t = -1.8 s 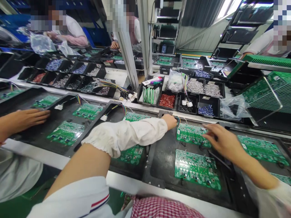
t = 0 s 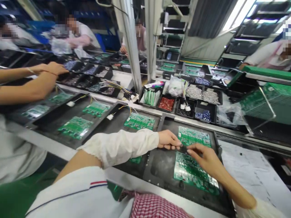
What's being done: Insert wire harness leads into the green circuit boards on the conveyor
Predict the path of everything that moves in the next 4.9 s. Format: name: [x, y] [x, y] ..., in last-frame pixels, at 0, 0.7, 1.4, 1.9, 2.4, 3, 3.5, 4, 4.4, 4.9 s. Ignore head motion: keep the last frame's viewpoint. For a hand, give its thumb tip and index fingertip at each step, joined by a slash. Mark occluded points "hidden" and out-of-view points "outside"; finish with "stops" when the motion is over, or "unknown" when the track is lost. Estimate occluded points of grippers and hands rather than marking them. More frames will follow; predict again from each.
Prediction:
handful of small blue components: [178, 145] [177, 140] [181, 146] [185, 147] [187, 147] [186, 150] [176, 166] [176, 169] [183, 174] [184, 175]
left hand: [184, 146]/[182, 147] [184, 140]/[178, 141] [183, 146]/[188, 147] [191, 149]/[190, 148] [193, 145]/[192, 150] [194, 149]/[191, 152] [182, 164]/[182, 169] [186, 171]/[180, 171] [190, 173]/[186, 178] [196, 180]/[190, 178]
right hand: [185, 154]/[183, 154] [185, 140]/[186, 142] [193, 140]/[195, 145] [193, 142]/[196, 145] [192, 145]/[193, 145] [202, 145]/[202, 146] [188, 169]/[187, 172] [186, 175]/[186, 177] [193, 176]/[192, 177] [198, 180]/[197, 182]

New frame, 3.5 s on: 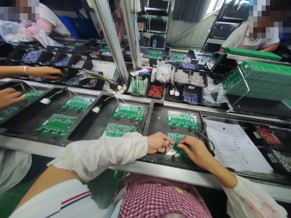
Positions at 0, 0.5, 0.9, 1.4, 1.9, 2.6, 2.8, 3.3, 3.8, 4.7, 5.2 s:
handful of small blue components: [168, 144] [167, 145] [174, 149] [175, 149] hidden hidden hidden hidden hidden hidden hidden
left hand: [173, 141]/[174, 145] [176, 144]/[172, 147] [180, 147]/[177, 152] [185, 150]/[180, 151] [193, 123]/[192, 122] [170, 74]/[167, 75] [170, 75]/[166, 76] [169, 54]/[173, 65] [195, 133]/[189, 136] [185, 135]/[186, 138] [192, 140]/[186, 140]
right hand: [178, 144]/[178, 147] [177, 150]/[178, 152] [183, 149]/[182, 150] [188, 152]/[187, 154] [192, 146]/[192, 148] [199, 152]/[196, 154] [199, 153]/[195, 154] [199, 154]/[195, 155] [196, 150]/[192, 145] [195, 137]/[194, 137] [198, 138]/[197, 140]

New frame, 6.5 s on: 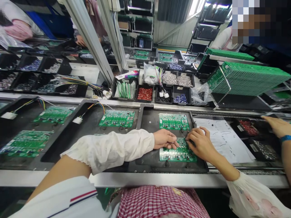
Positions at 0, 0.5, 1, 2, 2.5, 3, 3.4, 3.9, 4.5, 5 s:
multicolored wire harness with white connector: hidden hidden hidden [162, 85] [162, 85] [162, 82] [165, 81] [175, 99] [151, 101] [149, 102]
left hand: [177, 139]/[177, 141] [182, 143]/[179, 141] [182, 139]/[178, 143] [175, 116]/[175, 119] unknown
right hand: [189, 140]/[188, 141] [188, 141]/[186, 141] [187, 141]/[188, 142] [182, 116]/[182, 117] [179, 115]/[179, 115] [181, 116]/[181, 116] [182, 117]/[180, 116] [192, 111]/[189, 111] [173, 121]/[175, 125] [167, 113]/[169, 115]

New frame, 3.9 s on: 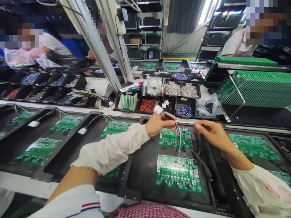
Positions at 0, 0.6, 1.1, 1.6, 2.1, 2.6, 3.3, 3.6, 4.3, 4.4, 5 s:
multicolored wire harness with white connector: [171, 117] [145, 118] [147, 116] [146, 116] [145, 116] [146, 117] [146, 117] stops
left hand: [176, 122]/[174, 118] [153, 121]/[151, 118] [152, 117]/[150, 114] [152, 117]/[150, 114] [152, 116]/[150, 114] [152, 118]/[151, 115] [153, 118]/[152, 116] [153, 118]/[152, 116] [154, 119]/[153, 117] stops
right hand: [195, 128]/[192, 127] [173, 139]/[175, 143] [168, 127]/[171, 128] [160, 133]/[164, 137] [159, 132]/[161, 133] [160, 129]/[162, 130] [160, 130]/[161, 131] [160, 131]/[162, 132] [159, 128]/[159, 128] [159, 127]/[160, 128] [157, 137]/[158, 140]

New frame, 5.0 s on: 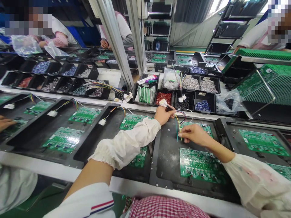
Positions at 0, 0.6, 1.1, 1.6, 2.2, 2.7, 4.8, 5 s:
multicolored wire harness with white connector: [173, 111] [174, 112] [175, 112] [175, 112] [177, 112] [176, 111] hidden [182, 114]
black tray with two green circuit boards: [269, 159] [269, 159] [269, 159] [269, 159] [269, 159] [269, 159] hidden [282, 163]
handful of small blue components: hidden hidden hidden hidden hidden hidden [220, 98] [257, 140]
left hand: [176, 112]/[175, 111] [176, 113]/[175, 112] [176, 114]/[175, 112] [176, 114]/[175, 113] [178, 115]/[178, 113] [177, 114]/[178, 115] [220, 89]/[221, 92] [264, 136]/[265, 143]
right hand: [180, 130]/[180, 133] [181, 124]/[180, 125] [181, 124]/[181, 125] [182, 123]/[181, 125] [181, 127]/[183, 128] [180, 121]/[181, 122] unknown

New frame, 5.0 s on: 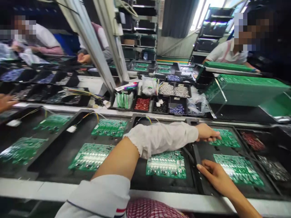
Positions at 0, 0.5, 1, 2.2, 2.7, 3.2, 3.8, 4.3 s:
black tray with two green circuit boards: [228, 154] [220, 153] stops
handful of small blue components: [214, 136] [205, 149] [201, 147] [199, 145] [202, 148] stops
left hand: [218, 132]/[219, 138] [211, 154]/[212, 155] [203, 147]/[208, 151] [203, 140]/[206, 142] [211, 153]/[210, 154] [208, 145]/[208, 152] [214, 151]/[208, 152] [214, 151]/[212, 152]
right hand: [197, 165]/[207, 174] [203, 164]/[202, 167] [210, 139]/[210, 141] [215, 138]/[214, 139] [216, 139]/[214, 141] [213, 147]/[211, 145] [224, 140]/[221, 140] [225, 141]/[221, 141]

